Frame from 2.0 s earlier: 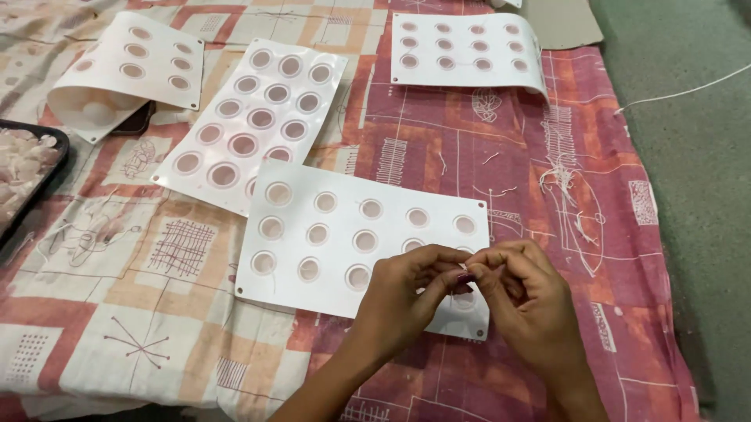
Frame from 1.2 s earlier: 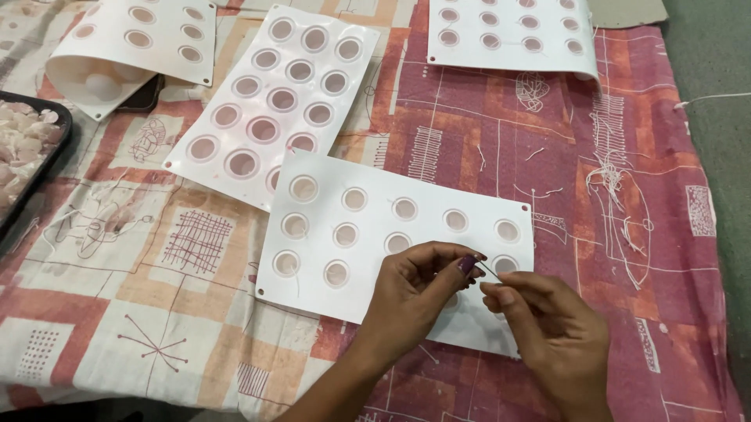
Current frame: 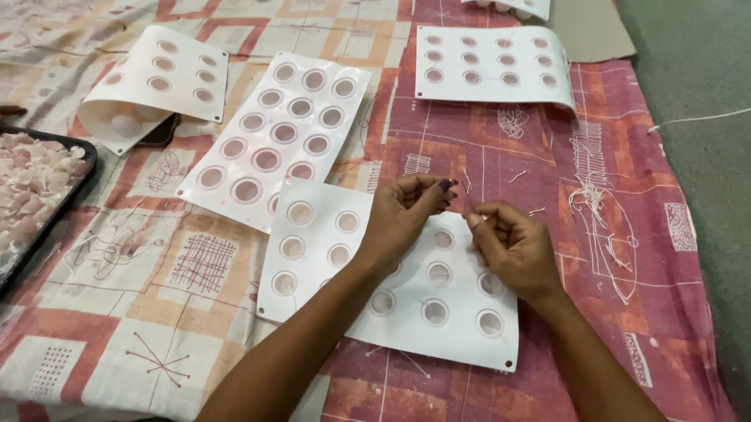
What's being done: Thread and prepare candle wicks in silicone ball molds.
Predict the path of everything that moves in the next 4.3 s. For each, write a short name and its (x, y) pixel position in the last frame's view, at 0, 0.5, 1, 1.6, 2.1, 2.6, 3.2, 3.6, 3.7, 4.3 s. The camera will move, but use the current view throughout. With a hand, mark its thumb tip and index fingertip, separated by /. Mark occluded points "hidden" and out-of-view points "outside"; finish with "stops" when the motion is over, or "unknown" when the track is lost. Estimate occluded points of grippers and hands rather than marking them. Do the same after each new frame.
metal needle: (468, 200) (459, 209) stops
short white wick string: (456, 183) (454, 197) stops

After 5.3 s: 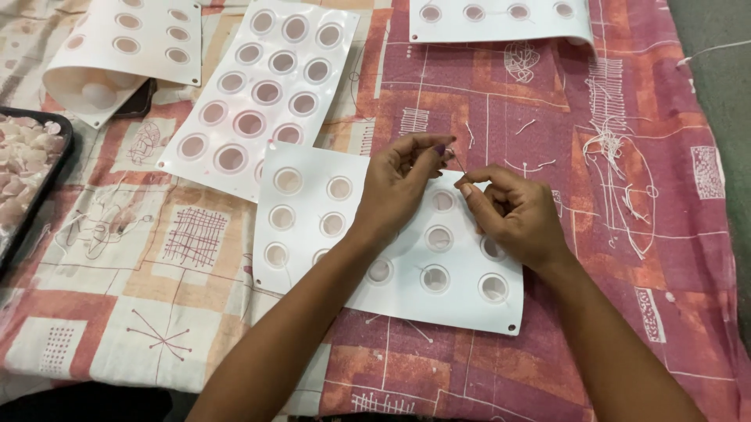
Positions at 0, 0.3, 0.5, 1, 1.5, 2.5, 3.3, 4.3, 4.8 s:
white silicone ball mold: (385, 232) (385, 232) (385, 232) (385, 232) (385, 232) (400, 238) (395, 244) stops
metal needle: (460, 165) (458, 160) (458, 161) (468, 159) (543, 151) (580, 182) (538, 221) hidden hidden
short white wick string: (451, 150) (453, 148) (455, 149) (460, 147) (526, 159) hidden hidden hidden hidden
left hand: (442, 152)/(457, 142) (436, 150)/(436, 141) (443, 151)/(444, 149) (443, 152)/(446, 150) (463, 156)/(462, 137) (488, 243)/(516, 212) (463, 248)/(500, 234) (484, 248)/(518, 227) (494, 240)/(522, 213)
right hand: (465, 192)/(461, 184) (466, 190)/(462, 178) (465, 191)/(462, 178) (472, 189)/(469, 180) (544, 153)/(548, 139) (618, 169)/(617, 161) (563, 219)/(550, 211) (559, 232)/(538, 213) (565, 253)/(557, 218)

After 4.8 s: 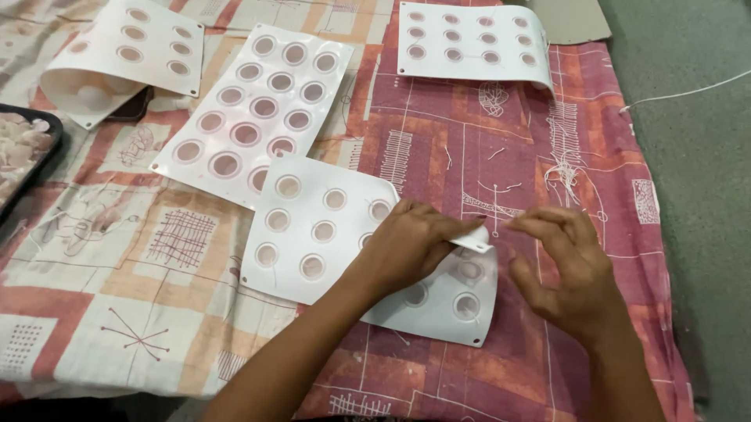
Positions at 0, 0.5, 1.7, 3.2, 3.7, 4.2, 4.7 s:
white silicone ball mold: (370, 244) (373, 243) (371, 246) (383, 235) stops
short white wick string: hidden hidden hidden hidden (574, 151) (569, 159) (455, 183)
left hand: (460, 242)/(484, 219) (460, 231)/(486, 212) (461, 241)/(477, 242) (567, 155)/(552, 143) (594, 131)/(576, 132) (574, 138)/(566, 146) (474, 174)/(471, 175)
right hand: (518, 251)/(511, 220) (479, 258)/(475, 246) (626, 250)/(628, 243) (615, 184)/(617, 181) (617, 182)/(623, 177) (599, 169)/(602, 164) (486, 206)/(483, 201)

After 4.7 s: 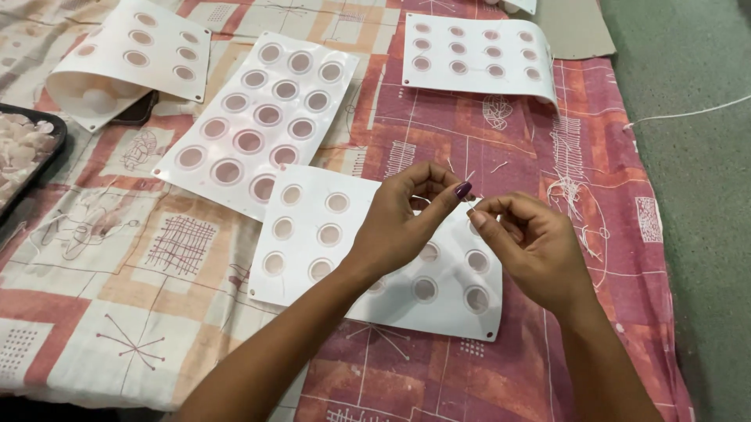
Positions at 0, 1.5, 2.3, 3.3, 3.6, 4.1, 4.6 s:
metal needle: (473, 206) (444, 211) (440, 216) stops
short white wick string: (444, 199) (412, 205) (400, 212) stops
left hand: (462, 191)/(460, 192) (411, 207)/(425, 204) (424, 207)/(431, 209) stops
right hand: (475, 223)/(472, 217) (461, 221)/(467, 213) (448, 233)/(450, 228) (444, 239)/(447, 236) stops

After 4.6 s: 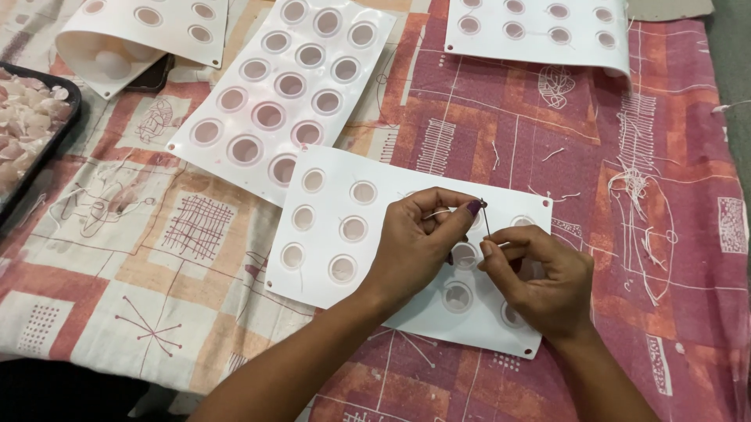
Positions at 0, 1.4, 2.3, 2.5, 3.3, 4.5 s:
right hand: (489, 247)/(491, 244) (480, 251)/(486, 241) (481, 251)/(484, 243) (480, 252)/(483, 245) (494, 249)/(494, 251) (492, 255)/(493, 260)

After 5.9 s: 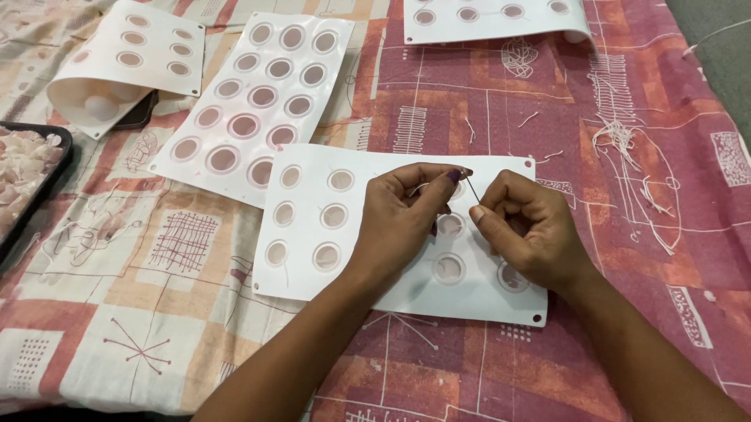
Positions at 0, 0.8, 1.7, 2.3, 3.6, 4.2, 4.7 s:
white silicone ball mold: (393, 225) (393, 225) (393, 225) (393, 225) (366, 223) (372, 226) (391, 231)
metal needle: (474, 191) (472, 176) (467, 182) (496, 158) (469, 201) (486, 200) (508, 223)
short white wick string: (427, 184) (478, 165) (467, 172) (483, 139) (522, 248) (545, 274) (550, 270)
left hand: (453, 180)/(464, 178) (449, 178)/(445, 160) (449, 178)/(446, 172) (441, 174)/(435, 151) (419, 183)/(435, 175) (457, 213)/(455, 179) (493, 253)/(485, 178)
right hand: (478, 215)/(489, 224) (475, 204)/(485, 208) (473, 206)/(481, 208) (505, 188)/(510, 193) (489, 210)/(481, 204) (508, 218)/(503, 216) (525, 236)/(522, 241)

